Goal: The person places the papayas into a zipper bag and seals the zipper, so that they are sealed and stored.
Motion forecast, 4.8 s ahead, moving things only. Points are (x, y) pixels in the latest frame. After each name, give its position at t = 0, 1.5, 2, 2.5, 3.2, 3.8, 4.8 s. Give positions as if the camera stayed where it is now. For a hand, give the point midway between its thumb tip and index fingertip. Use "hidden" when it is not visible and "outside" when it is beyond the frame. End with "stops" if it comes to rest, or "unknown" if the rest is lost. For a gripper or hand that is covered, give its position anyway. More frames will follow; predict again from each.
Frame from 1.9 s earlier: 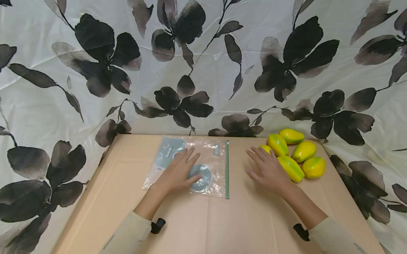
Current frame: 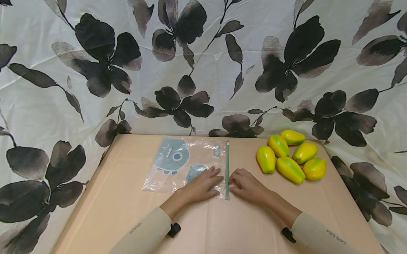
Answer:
left hand: (220, 186) (221, 182) (223, 175) (225, 174) (223, 173) (220, 171) (217, 172)

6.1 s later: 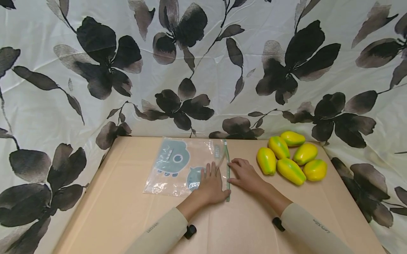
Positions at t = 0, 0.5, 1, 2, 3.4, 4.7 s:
left hand: (223, 179) (221, 177) (219, 175) (215, 175) unknown
right hand: (226, 173) (227, 172) (227, 173) (227, 170) (236, 166) (262, 158)

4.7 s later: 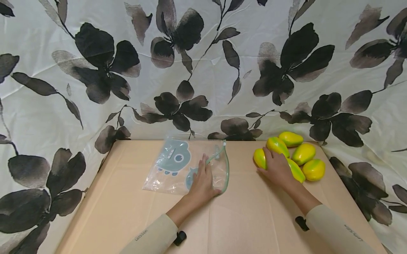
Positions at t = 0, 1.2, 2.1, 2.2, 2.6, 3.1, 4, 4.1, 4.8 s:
yellow-green papaya: (263, 160) (257, 160) (237, 163) (235, 163) (227, 163) (224, 163) (216, 159) stops
right hand: (261, 159) (256, 160) (240, 163) (238, 163) (230, 163) (226, 162) (224, 162) (223, 161) (232, 160)

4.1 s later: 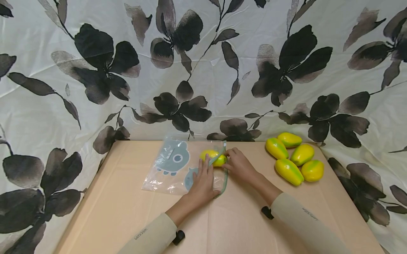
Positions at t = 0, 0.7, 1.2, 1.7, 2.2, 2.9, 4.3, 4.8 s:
yellow-green papaya: (289, 172) (289, 172) (289, 172) (287, 169) (287, 170) (283, 169) (241, 161) (235, 161)
right hand: (222, 161) (231, 160) (255, 158) (282, 163) (286, 169) (283, 170) (242, 161) (237, 161)

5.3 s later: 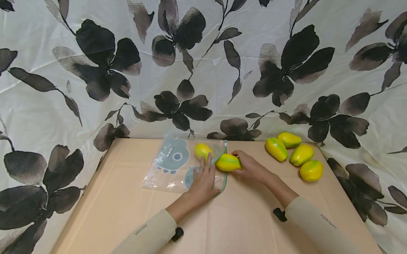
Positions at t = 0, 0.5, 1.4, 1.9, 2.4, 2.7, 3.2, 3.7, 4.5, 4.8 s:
yellow-green papaya: (229, 163) (223, 163) (219, 160) (217, 159) (213, 157) stops
right hand: (232, 163) (226, 162) (226, 161) (226, 156) (233, 154) (245, 153) (282, 148) (308, 157) (312, 168) (314, 168)

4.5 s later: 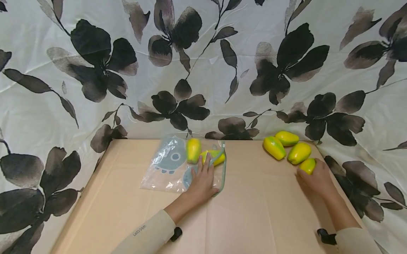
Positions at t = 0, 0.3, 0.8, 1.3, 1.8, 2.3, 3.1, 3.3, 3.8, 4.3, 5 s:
yellow-green papaya: (308, 168) (310, 167) (301, 159) (272, 159) (247, 162) (237, 163) (230, 162) (228, 163) (223, 160) (218, 157) (214, 152)
right hand: (309, 166) (311, 166) (302, 160) (274, 161) (249, 165) (242, 165) (234, 164) (232, 165) (227, 163) (224, 160) (224, 157)

